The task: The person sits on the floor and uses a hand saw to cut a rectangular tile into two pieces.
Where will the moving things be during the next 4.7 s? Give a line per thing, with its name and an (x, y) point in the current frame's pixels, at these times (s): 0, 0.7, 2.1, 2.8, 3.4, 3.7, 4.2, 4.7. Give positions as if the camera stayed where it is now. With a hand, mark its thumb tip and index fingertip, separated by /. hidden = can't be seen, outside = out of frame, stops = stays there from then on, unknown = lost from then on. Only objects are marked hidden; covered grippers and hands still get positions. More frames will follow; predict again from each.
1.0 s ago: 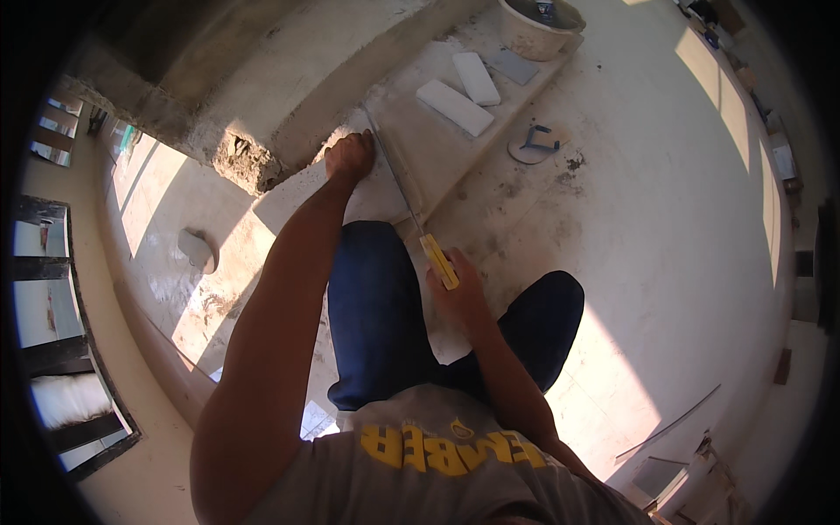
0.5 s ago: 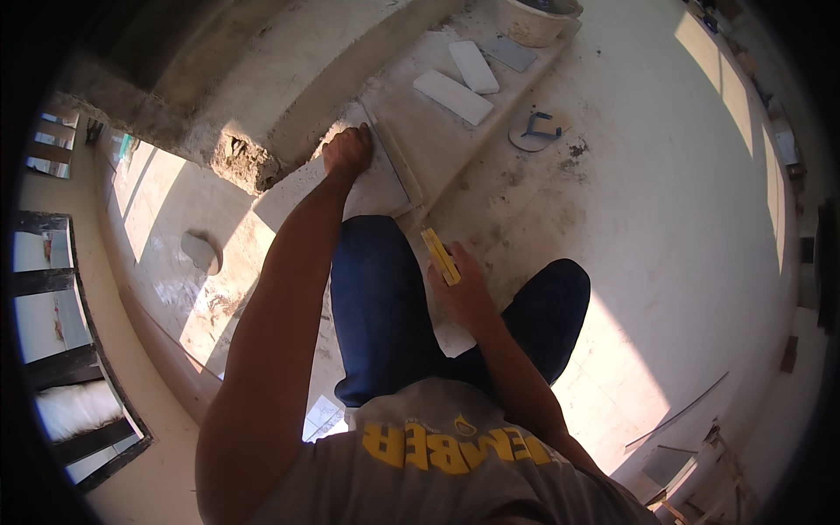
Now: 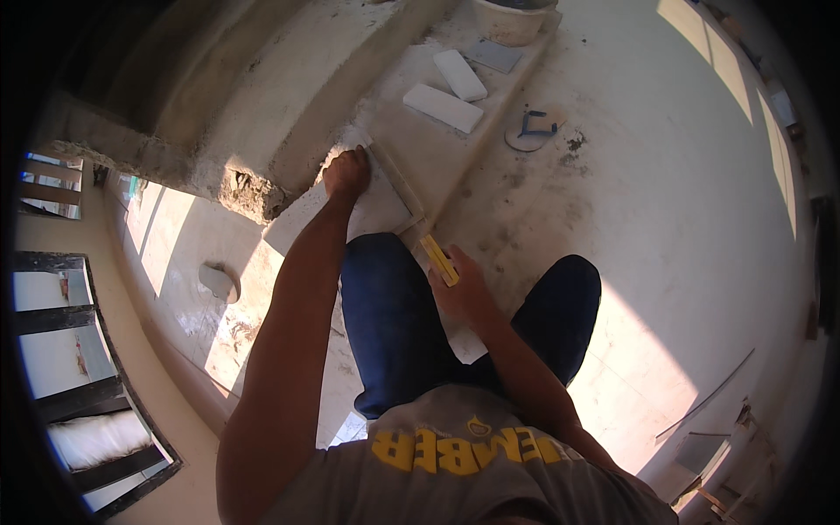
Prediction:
hand saw with yellow handle: (413, 217) (452, 280) (444, 264) (424, 227) (407, 190) (452, 273) (450, 277) (458, 280)
right hand: (431, 265)/(441, 260) (473, 330)/(475, 316) (465, 318)/(474, 306) (446, 276)/(454, 270) (422, 232)/(436, 229) (471, 325)/(476, 310) (473, 337)/(481, 323) (481, 338)/(487, 324)

